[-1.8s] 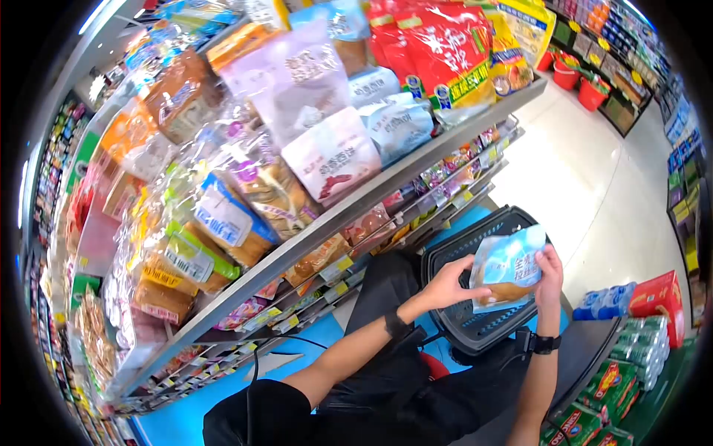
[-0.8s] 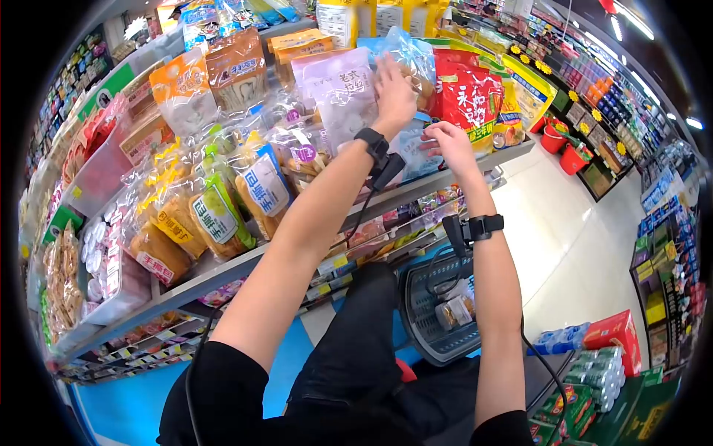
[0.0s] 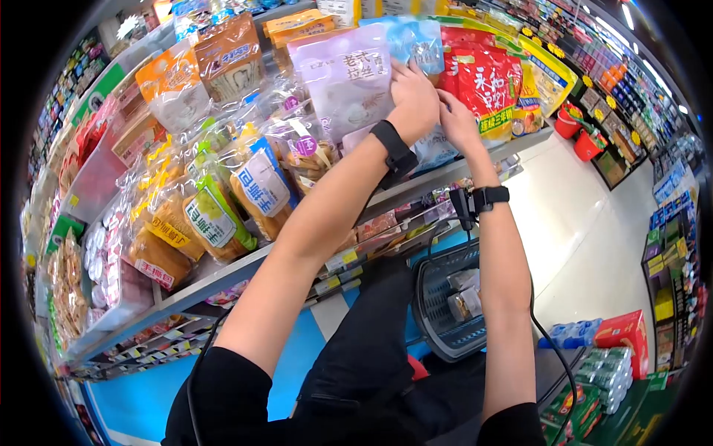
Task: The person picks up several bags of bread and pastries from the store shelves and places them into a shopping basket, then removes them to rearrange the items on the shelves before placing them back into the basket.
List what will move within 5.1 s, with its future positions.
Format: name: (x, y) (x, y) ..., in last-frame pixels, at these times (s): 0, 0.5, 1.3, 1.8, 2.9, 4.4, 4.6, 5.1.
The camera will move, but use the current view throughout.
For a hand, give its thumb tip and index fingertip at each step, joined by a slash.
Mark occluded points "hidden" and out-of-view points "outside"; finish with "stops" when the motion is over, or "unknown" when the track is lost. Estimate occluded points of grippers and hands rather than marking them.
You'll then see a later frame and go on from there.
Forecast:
blue bread bag: (417, 50) hidden hidden hidden hidden (486, 104) stops
lavender bread bag: (465, 285) (465, 285) (465, 285) (465, 285) (481, 288) (441, 198) (419, 159) (378, 70)
lavender bread bag: (467, 304) (467, 304) (482, 289) (483, 296) (482, 299) (509, 310) (508, 312) (502, 309)
left hand: (423, 91)/(411, 61) (545, 157)/(544, 146) (465, 282)/(464, 281) (465, 284)/(463, 282) (471, 302)/(477, 276) (438, 165)/(432, 152) (427, 130)/(420, 115) (366, 22)/(365, 10)
right hand: (436, 99)/(436, 91) (512, 276)/(512, 278) (466, 273)/(475, 280) (472, 289)/(475, 293) (500, 307)/(502, 300) (549, 305)/(550, 303) (543, 309)/(543, 306) (539, 304)/(538, 301)

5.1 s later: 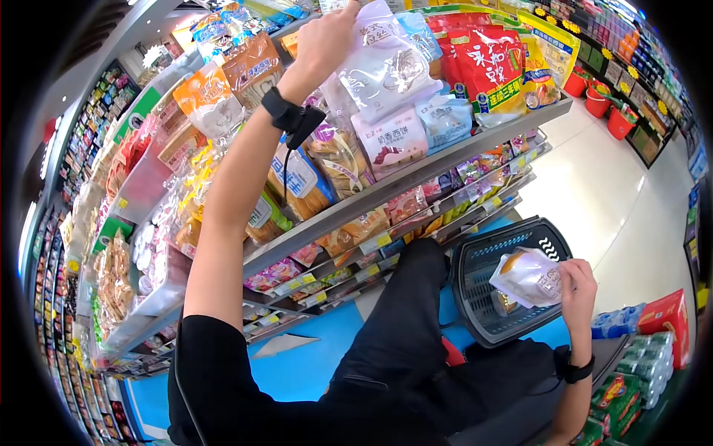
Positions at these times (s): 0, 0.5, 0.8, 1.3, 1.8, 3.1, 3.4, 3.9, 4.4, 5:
lavender bread bag: (384, 64) (365, 47) (385, 88) (381, 78) (363, 90) (422, 64) (391, 73) (374, 86) (365, 72) (361, 86)
lavender bread bag: (528, 278) (525, 279) (520, 263) (513, 261) (428, 148) (434, 138) (415, 144) (415, 148) (481, 176) (492, 195)
left hand: (355, 24)/(351, 15) (337, 13)/outside (372, 45)/(370, 36) (361, 23)/(355, 18) (357, 44)/(359, 44) (337, 47)/(344, 42) (340, 45)/(336, 31) (365, 96)/(358, 66) (401, 135)/(411, 118) (456, 226)/(454, 181)
right hand: (566, 270)/(565, 267) (562, 269)/(561, 264) (554, 258)/(553, 255) (546, 250)/(544, 246) (453, 96)/(455, 87) (445, 83)/(443, 78) (412, 92)/(414, 89) (412, 103)/(417, 96) (502, 145)/(500, 145) (548, 154)/(527, 148)

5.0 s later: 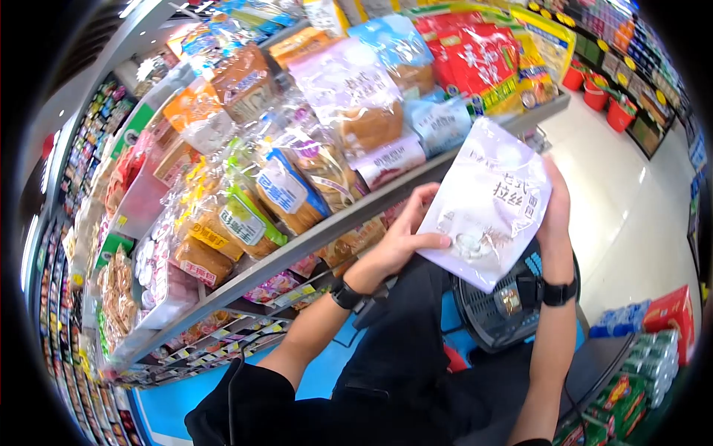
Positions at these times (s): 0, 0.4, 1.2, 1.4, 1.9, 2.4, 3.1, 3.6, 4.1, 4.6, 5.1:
lavender bread bag: (487, 204) (448, 245) (377, 133) (262, 22) (305, 36) (309, 52) stops
blue bread bag: (513, 298) (513, 298) (513, 298) (513, 298) (513, 298) (513, 298) (524, 281) (519, 291) (503, 237) (512, 236) (457, 52)
left hand: (447, 241)/(446, 192) (423, 240)/(464, 242) (364, 216)/(330, 152) (258, 61)/(229, 47) (304, 56)/(273, 45) (261, 63)/(271, 63) (499, 273)/(499, 277) (508, 278)/(506, 277) (513, 247)/(501, 251) (506, 256)/(503, 247) (431, 87)/(429, 61)
right hand: (545, 159)/(522, 153) (482, 252)/(461, 210) (494, 137)/(467, 135) (472, 186)/(465, 189) (464, 241)/(461, 243) (499, 274)/(494, 278) (508, 286)/(510, 292) (501, 290)/(501, 293) (496, 267)/(502, 275) (512, 270)/(520, 268) (501, 84)/(502, 89)

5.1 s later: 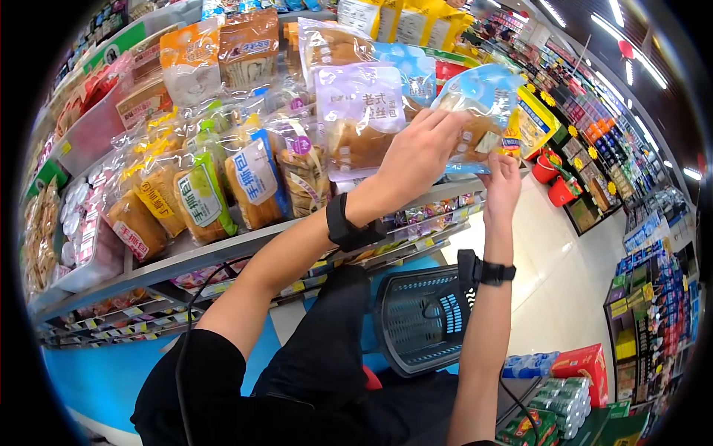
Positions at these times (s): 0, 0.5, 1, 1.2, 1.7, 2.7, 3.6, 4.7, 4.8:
blue bread bag: (478, 117) (448, 110) (483, 115) (493, 121) (490, 129) (425, 117) stops
pale blue pastry packet: (425, 165) (429, 166) (424, 139) (426, 142) (409, 160) (416, 172) stops
left hand: (453, 141)/(465, 120) (429, 193)/(422, 164) (438, 164)/(431, 133) (432, 141)/(430, 124) (435, 169)/(435, 150) (426, 210)/(433, 195) (414, 207)/(414, 171) (350, 197)/(344, 173) (345, 189)/(338, 163)
right hand: (494, 153)/(493, 157) (472, 138)/(473, 143) (497, 144)/(500, 149) (507, 150)/(507, 156) (500, 157)/(503, 163) (440, 151)/(453, 142) (436, 164)/(441, 169) (433, 192)/(441, 186) (432, 193)/(437, 187)

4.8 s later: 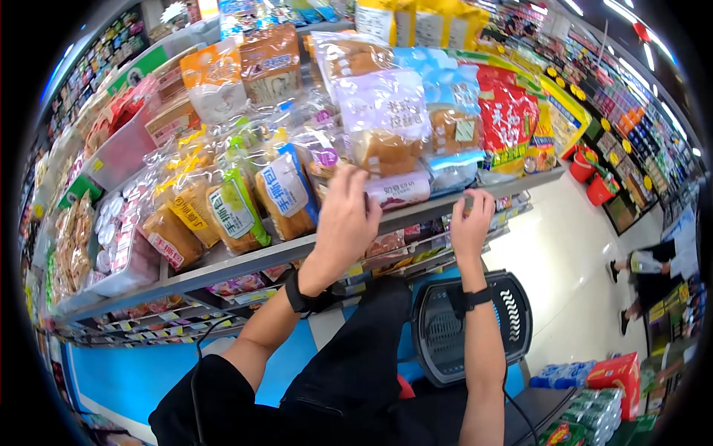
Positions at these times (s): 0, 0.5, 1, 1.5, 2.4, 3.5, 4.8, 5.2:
lavender bread bag: (353, 55) (353, 55) (357, 53) (357, 53) outside (363, 26) (368, 36) (382, 4)
left hand: (372, 199)/(364, 174) (341, 101)/(342, 102) (347, 58)/(336, 69) (350, 59)/(332, 68) outside (341, 7)/(338, 6) (376, 37)/(332, 21) (388, 16)/outside
right hand: (464, 200)/(469, 193) (426, 275)/(425, 275) (416, 327)/(413, 328) (435, 352)/(430, 354) (442, 361)/(437, 362) (438, 348)/(433, 350) (444, 353)/(438, 354) (478, 180)/(480, 175)

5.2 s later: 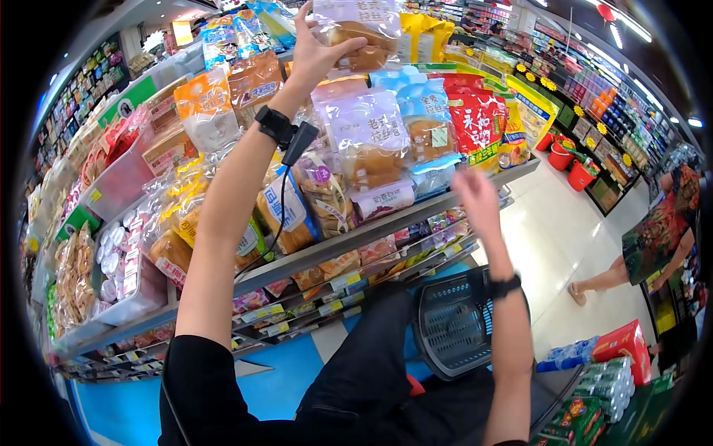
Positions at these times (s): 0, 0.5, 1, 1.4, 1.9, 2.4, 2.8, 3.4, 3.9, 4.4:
lavender bread bag: (358, 31) (355, 51) (336, 73) hidden hidden hidden (338, 74) stops
left hand: (364, 44)/(311, 11) (353, 61)/(311, 41) (336, 82)/(323, 77) (386, 205)/(383, 157) (303, 196)/(307, 185) (410, 317)/(410, 311) (448, 315)/(451, 310) (424, 332)/(422, 328) (424, 330)/(420, 323) (438, 326)/(432, 327)
right hand: (455, 180)/(457, 175) (362, 68)/(390, 54) (352, 76)/(366, 67) (379, 211)/(382, 170) (417, 291)/(416, 289) (415, 310)/(407, 309) (453, 312)/(438, 300) (433, 342)/(429, 352) (413, 344)/(408, 344) (412, 344)/(407, 344)

